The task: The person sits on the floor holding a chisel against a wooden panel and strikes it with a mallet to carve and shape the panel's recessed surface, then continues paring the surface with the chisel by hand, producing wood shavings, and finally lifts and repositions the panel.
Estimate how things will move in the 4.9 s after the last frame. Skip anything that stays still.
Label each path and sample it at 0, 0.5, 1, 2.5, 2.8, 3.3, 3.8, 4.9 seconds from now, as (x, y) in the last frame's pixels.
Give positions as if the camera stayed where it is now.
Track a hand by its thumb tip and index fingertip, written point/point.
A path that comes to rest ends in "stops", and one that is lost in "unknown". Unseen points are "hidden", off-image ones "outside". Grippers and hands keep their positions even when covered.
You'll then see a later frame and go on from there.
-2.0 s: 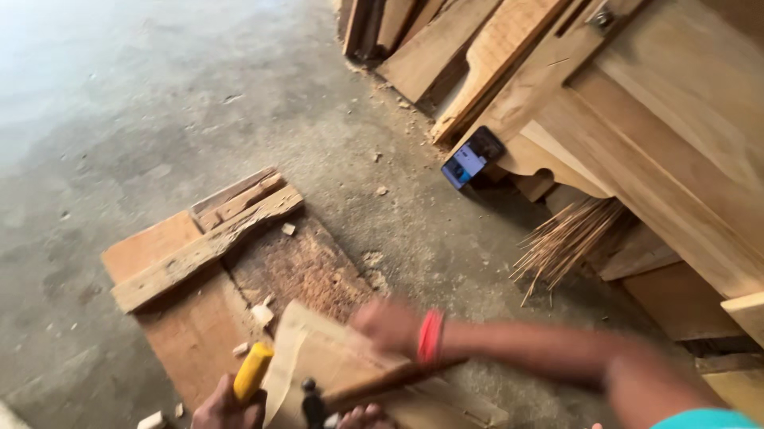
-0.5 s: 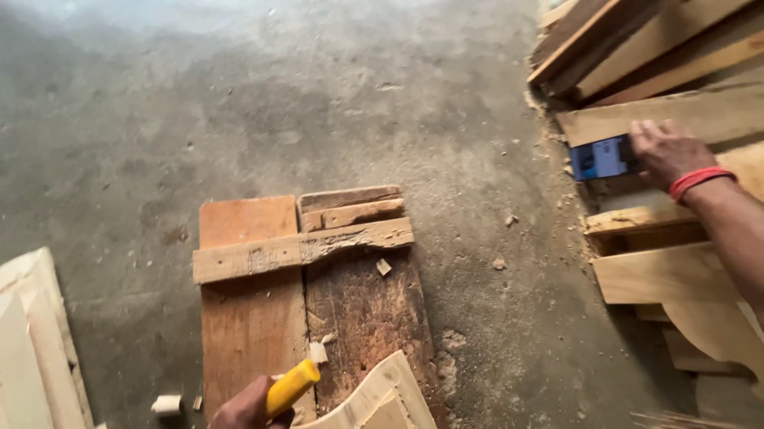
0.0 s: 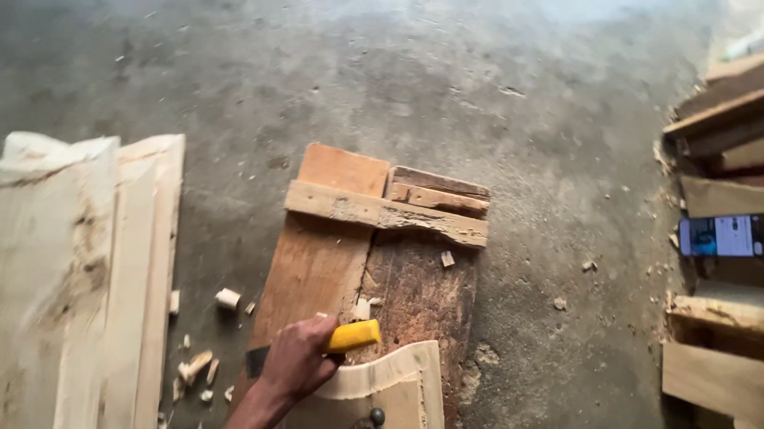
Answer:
yellow-handled chisel: (314, 346) (351, 361) (398, 380) (387, 381) (386, 377) (384, 375) (380, 375) (371, 370)
wooden-handled hammer: (374, 419) (374, 419) outside outside outside outside outside outside
left hand: (335, 352)/(329, 336) (369, 375)/(366, 355) (414, 382)/(409, 371) (403, 386)/(395, 375) (402, 384)/(394, 372) (399, 381)/(392, 369) (397, 381)/(388, 369) (388, 378)/(380, 366)

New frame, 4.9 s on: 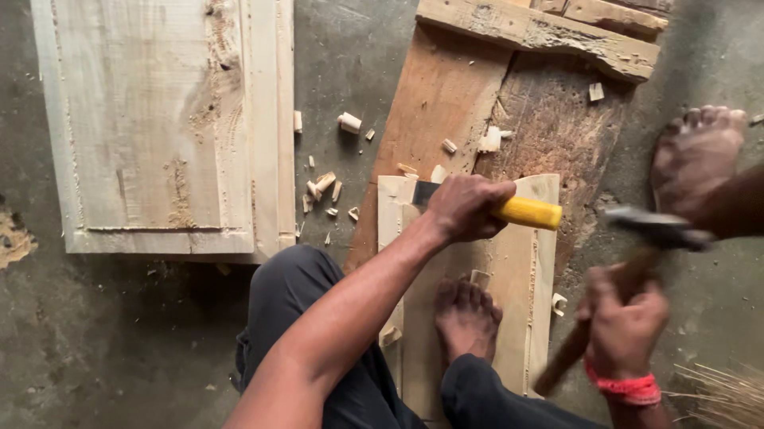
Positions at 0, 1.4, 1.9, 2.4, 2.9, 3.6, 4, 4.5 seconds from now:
yellow-handled chisel: (487, 205) (472, 200) (469, 196) (464, 194) (459, 189) (440, 185) (497, 222) (471, 198)
wooden-handled hammer: (605, 298) (565, 290) (603, 283) (566, 290) (577, 271) (549, 271) (623, 291) (614, 282)
left hand: (504, 214)/(498, 201) (487, 203)/(482, 198) (484, 202)/(480, 192) (479, 199)/(477, 190) (474, 194)/(467, 184) (452, 185)/(446, 179) (512, 233)/(510, 220) (496, 203)/(482, 193)
right hand: (583, 274)/(595, 276) (554, 263)/(561, 268) (580, 259)/(588, 261) (546, 257)/(554, 260) (566, 239)/(578, 245) (539, 235)/(542, 238) (630, 263)/(628, 270) (619, 245)/(632, 245)

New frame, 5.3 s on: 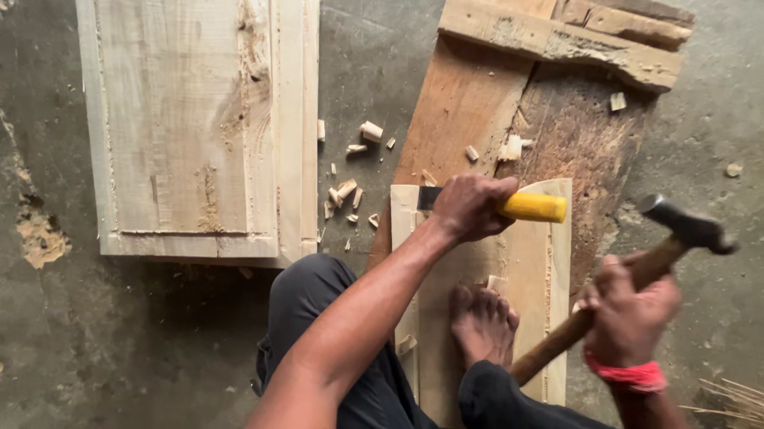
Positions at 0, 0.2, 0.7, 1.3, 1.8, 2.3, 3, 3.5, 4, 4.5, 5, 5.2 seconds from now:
yellow-handled chisel: (492, 204) (490, 202) (486, 199) (484, 193) (480, 186) (477, 187) (471, 187) (467, 188) (462, 183) (518, 218) (475, 186) (477, 189)
wooden-handled hammer: (606, 298) (598, 299) (582, 293) (583, 279) (607, 254) (596, 265) (600, 250) (573, 273) (584, 252) (619, 285) (615, 264) (605, 264)
left hand: (512, 210)/(501, 199) (511, 208)/(501, 197) (508, 201)/(499, 191) (507, 193)/(496, 185) (498, 186)/(489, 181) (496, 188)/(491, 181) (487, 188)/(478, 181) (487, 188)/(478, 179) (480, 181)/(469, 177) (532, 217)/(527, 212) (493, 182)/(482, 181) (496, 187)/(486, 181)
right hand: (600, 262)/(606, 266) (578, 262)/(587, 268) (570, 259)/(580, 260) (568, 243)/(578, 248) (601, 229)/(618, 233) (575, 233)/(583, 232) (579, 226)/(585, 228) (554, 233)/(564, 236) (577, 224)/(584, 233) (607, 247)/(619, 245) (607, 228)/(621, 229) (589, 232)/(597, 236)

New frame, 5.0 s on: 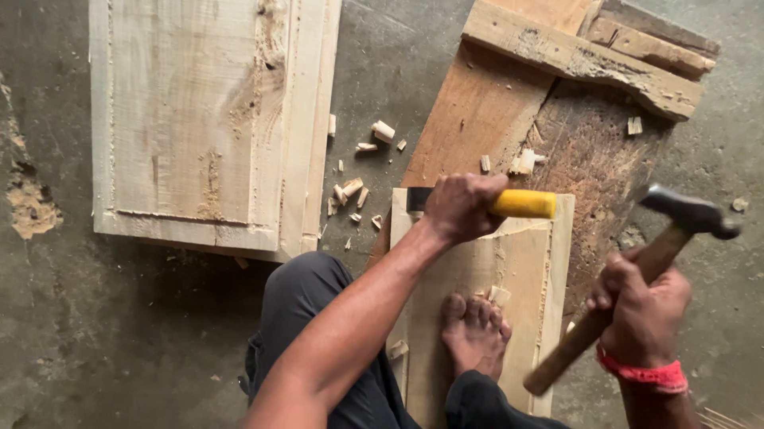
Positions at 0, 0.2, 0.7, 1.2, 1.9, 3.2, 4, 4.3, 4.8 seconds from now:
yellow-handled chisel: (482, 201) (485, 205) (479, 191) (478, 183) (473, 183) (476, 190) (470, 194) (435, 172) (378, 203)
wooden-handled hammer: (616, 296) (606, 294) (592, 278) (605, 263) (604, 243) (592, 280) (598, 269) (590, 278) (624, 370)
left hand: (501, 199)/(490, 197) (504, 204)/(495, 198) (506, 188)/(488, 187) (497, 175)/(486, 175) (493, 175)/(481, 178) (491, 183)/(492, 175) (489, 187)/(479, 186) (458, 165)/(447, 162) (407, 229)/(403, 191)
right hand: (612, 259)/(626, 261) (594, 260)/(601, 265) (574, 250)/(584, 249) (582, 238)/(587, 237) (587, 215)/(601, 228) (587, 244)/(592, 247) (570, 236)/(575, 244) (577, 240)/(587, 243) (613, 308)/(616, 321)

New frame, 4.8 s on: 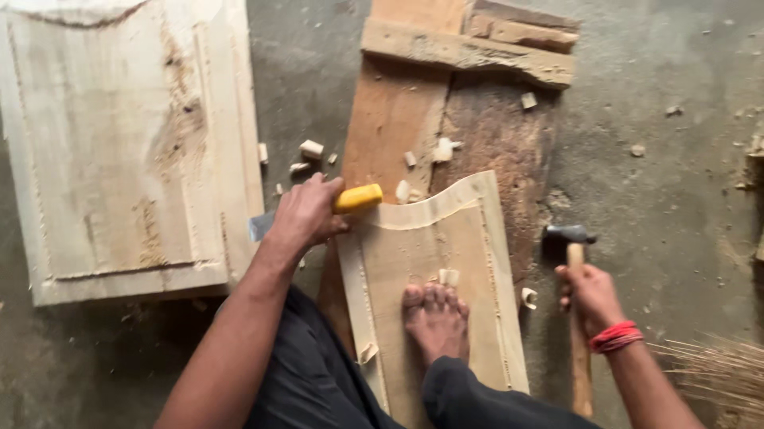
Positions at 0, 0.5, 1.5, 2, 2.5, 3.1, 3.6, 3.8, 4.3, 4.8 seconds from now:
yellow-handled chisel: (316, 210) (322, 209) (340, 222) (499, 230) (498, 380) (486, 371) (565, 319) (490, 373) (489, 368) (494, 358)
wooden-handled hammer: (579, 316) (567, 328) stops
wooden panel with curved top: (432, 310) (445, 310) (441, 211) stops
left hand: (349, 227)/(337, 193) (367, 222)/(339, 184) (360, 224)/(363, 210) (510, 234)/(539, 199) (422, 325)/(426, 236) (427, 322)/(429, 235) (430, 319)/(427, 231) stops
right hand: (557, 263)/(563, 274) (501, 262)/(519, 238) (479, 158)/(521, 124) (509, 288)/(540, 201) (489, 414)/(507, 376) (480, 397)/(495, 371) (545, 349)/(565, 319) (492, 403)/(505, 373) (482, 394)/(495, 367) (488, 387)/(502, 361)

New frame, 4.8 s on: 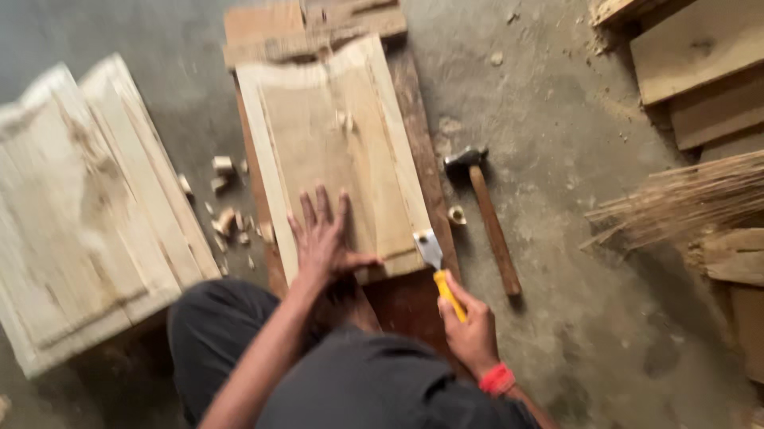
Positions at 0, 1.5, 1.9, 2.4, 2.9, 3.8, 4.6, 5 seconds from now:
yellow-handled chisel: (441, 275) (437, 262) (438, 261) (436, 256) (429, 233) (438, 251) (428, 219) (427, 213)
right hand: (443, 301)/(450, 276) (441, 289)/(447, 263) (440, 281)/(448, 257) (440, 283)/(445, 257) (430, 250)/(432, 226) (434, 261)/(439, 236) (432, 245)/(439, 223) (429, 233)/(435, 213)

